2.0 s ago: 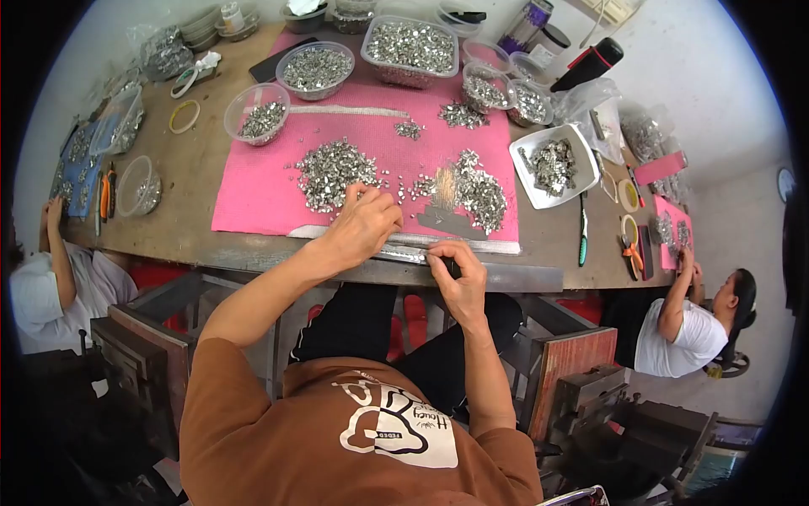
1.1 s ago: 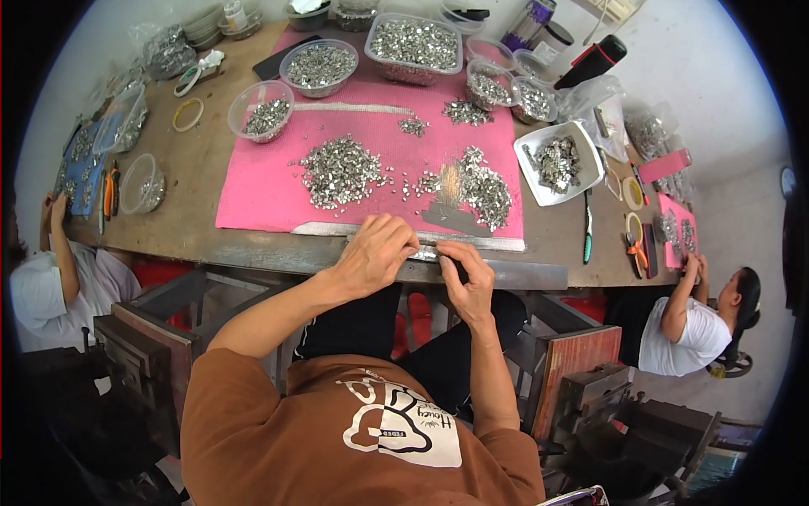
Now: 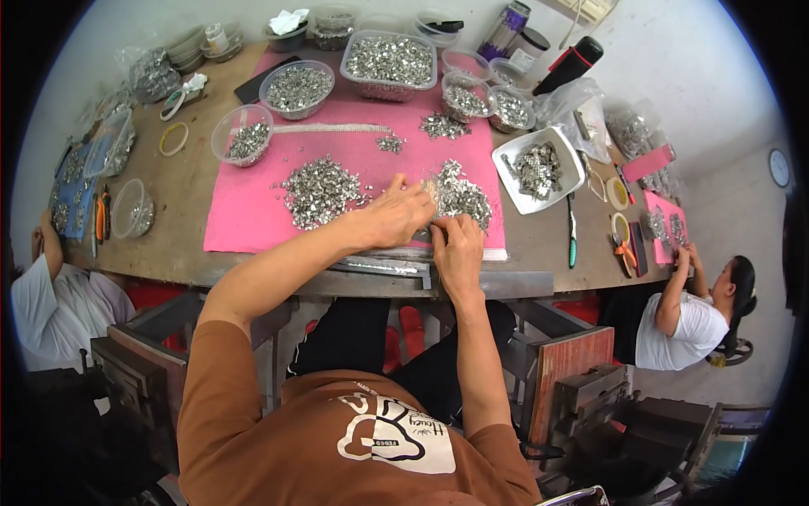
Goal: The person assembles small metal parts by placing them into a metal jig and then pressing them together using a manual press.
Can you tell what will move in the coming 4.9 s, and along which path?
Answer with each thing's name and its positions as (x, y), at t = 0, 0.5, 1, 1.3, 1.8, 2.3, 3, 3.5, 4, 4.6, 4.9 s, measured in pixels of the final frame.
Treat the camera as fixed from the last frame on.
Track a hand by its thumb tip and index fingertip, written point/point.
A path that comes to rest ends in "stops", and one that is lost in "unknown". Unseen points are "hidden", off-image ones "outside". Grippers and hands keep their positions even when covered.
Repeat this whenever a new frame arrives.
left hand: (419, 225)/(421, 217) (411, 229)/(420, 223) (389, 258)/(394, 247) (393, 265)/(398, 251) (392, 267)/(399, 253) (394, 270)/(408, 260) (389, 277)/(399, 254) (389, 274)/(396, 252) unknown
right hand: (435, 226)/(439, 223) (428, 250)/(431, 248) (415, 267)/(419, 265) (413, 270)/(415, 266) (427, 269)/(427, 262) (433, 264)/(434, 256) (430, 215)/(432, 212) (414, 262)/(416, 261) (413, 261)/(416, 260) (412, 270)/(410, 264) (390, 201)/(385, 195)

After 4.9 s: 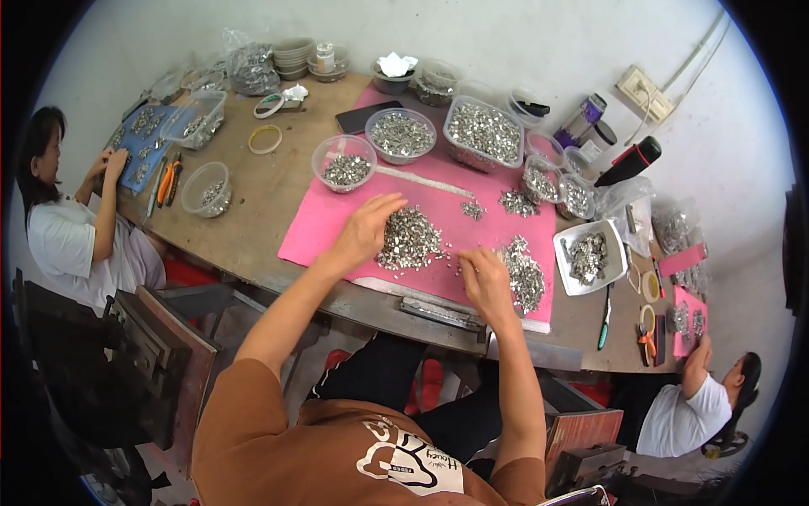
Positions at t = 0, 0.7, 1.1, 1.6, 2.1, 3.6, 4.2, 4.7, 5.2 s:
left hand: (386, 218)/(403, 201) (386, 219)/(392, 213) (417, 246)/(422, 240) (425, 268)/(435, 264) (408, 283)/(414, 278) (420, 310)/(420, 303) (418, 308)/(420, 302) (416, 312)/(420, 305) (414, 272)/(418, 267)
right hand: (464, 261)/(461, 255) (422, 213)/(423, 212) (447, 283)/(448, 278) (464, 293)/(463, 284) (459, 287)/(464, 285) (445, 312)/(447, 305) (461, 284)/(465, 283) (438, 309)/(441, 308) (436, 312)/(438, 306)

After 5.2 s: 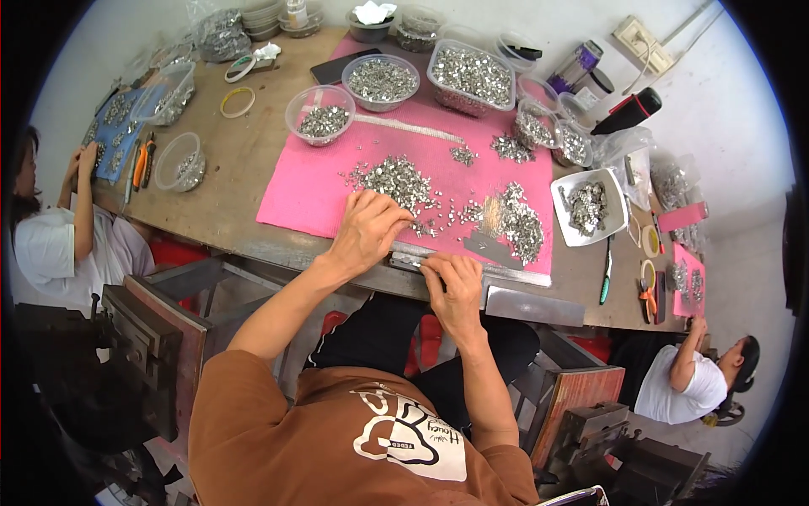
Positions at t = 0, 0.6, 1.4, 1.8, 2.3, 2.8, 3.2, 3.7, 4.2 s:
left hand: (402, 224)/(406, 219) (403, 225)/(405, 221) (394, 236)/(394, 232) (399, 230)/(400, 225) (420, 260)/(420, 256) (425, 266)/(424, 261) (424, 266)/(423, 260) (414, 250)/(414, 240) (403, 222)/(402, 218)
right hand: (428, 266)/(430, 260) (439, 229)/(442, 224) (440, 261)/(443, 259) (439, 267)/(442, 262) (434, 235)/(442, 233) (439, 243)/(441, 241) (445, 262)/(451, 258) (442, 270)/(446, 265) (437, 224)/(439, 217)

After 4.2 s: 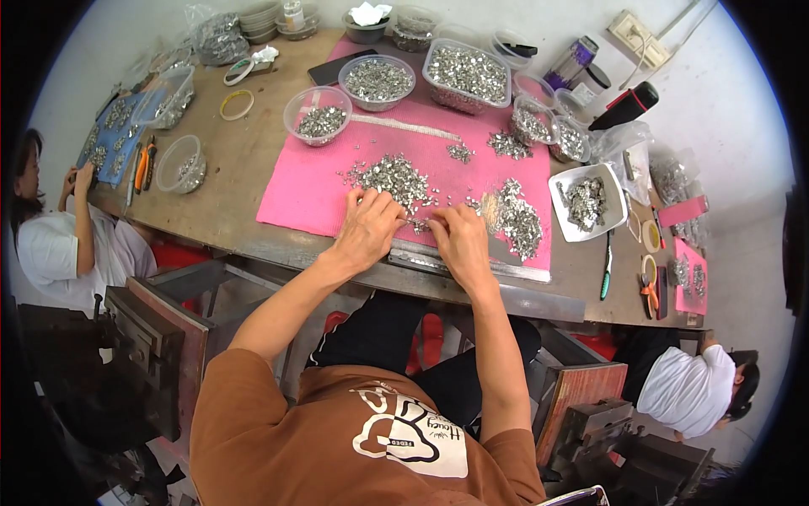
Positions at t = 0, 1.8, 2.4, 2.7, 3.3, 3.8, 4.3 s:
long metal jig: (427, 264) (427, 264) (427, 264) (427, 264) (440, 271) (474, 281) (618, 430)
strip of silver metal links: hidden hidden hidden hidden (436, 265) (443, 273) (590, 412)
left hand: (400, 221)/(399, 217) (435, 270)/(439, 261) (427, 274)/(435, 256) (428, 272)/(433, 252) (429, 275)/(433, 258) (404, 266)/(406, 247) (591, 384)/(606, 380)
right hand: (434, 222)/(435, 215) (433, 227)/(435, 224) (445, 243)/(447, 240) (457, 264)/(459, 259) (457, 273)/(456, 269) (471, 309)/(490, 282) (565, 442)/(579, 447)

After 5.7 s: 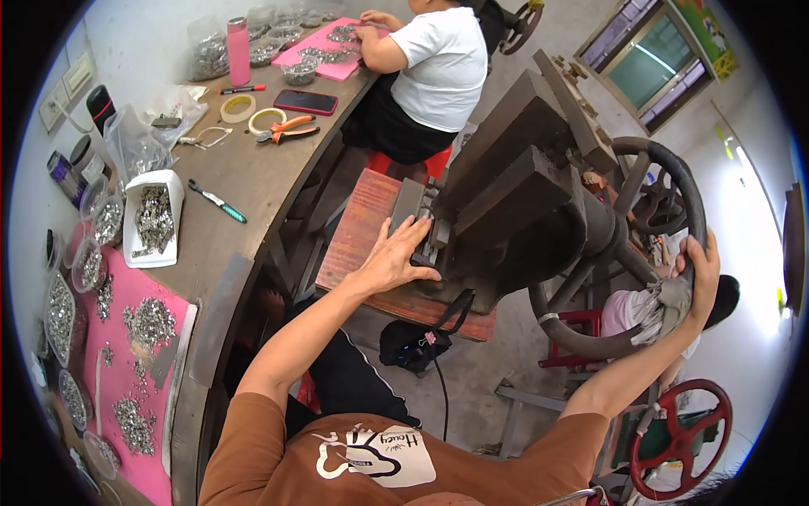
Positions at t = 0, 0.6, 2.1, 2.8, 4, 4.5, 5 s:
long metal jig: (427, 238) (428, 239) (419, 260) (179, 418) (166, 432) (156, 443) (158, 433)
strip of silver metal links: hidden hidden (430, 256) (196, 390) (183, 406) (183, 401) (153, 231)
left hand: (435, 280)/(426, 219) (436, 279)/(426, 218) (415, 270)/(415, 254) (203, 413)/(186, 407) (194, 448)/(194, 439) (193, 418)/(155, 419) (194, 420)/(174, 417)
right hand: (688, 236)/(687, 228) (687, 206)/(688, 195) (668, 248)/(681, 229) (212, 366)/(193, 365) (199, 388)/(179, 371) (187, 371)/(180, 375) (160, 226)/(149, 215)

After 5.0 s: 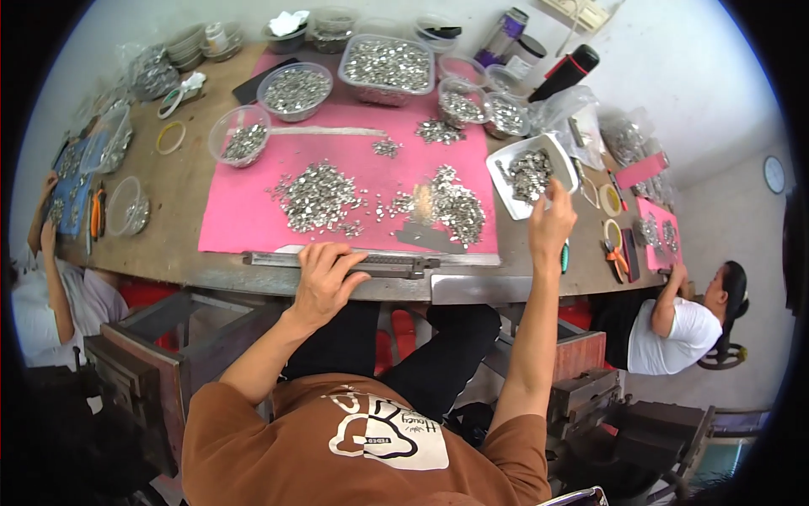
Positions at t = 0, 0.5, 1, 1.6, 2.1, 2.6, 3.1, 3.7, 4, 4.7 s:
left hand: (366, 277)/(361, 254) (441, 224)/(443, 220) (423, 226)/(422, 222) (440, 226)/(439, 223) (438, 227)/(438, 223) (388, 262)/(388, 258) (384, 256)/(388, 251) (394, 271)/(395, 266) (394, 269)/(395, 265) (390, 262)/(394, 254)
right hand: (541, 193)/(548, 180) (449, 240)/(455, 239) (437, 251)/(440, 248) (405, 267)/(405, 262) (467, 247)/(470, 242) (467, 251)/(470, 250) (404, 265)/(406, 260) (469, 219)/(468, 210) (461, 177)/(462, 176) (415, 265)/(418, 259)

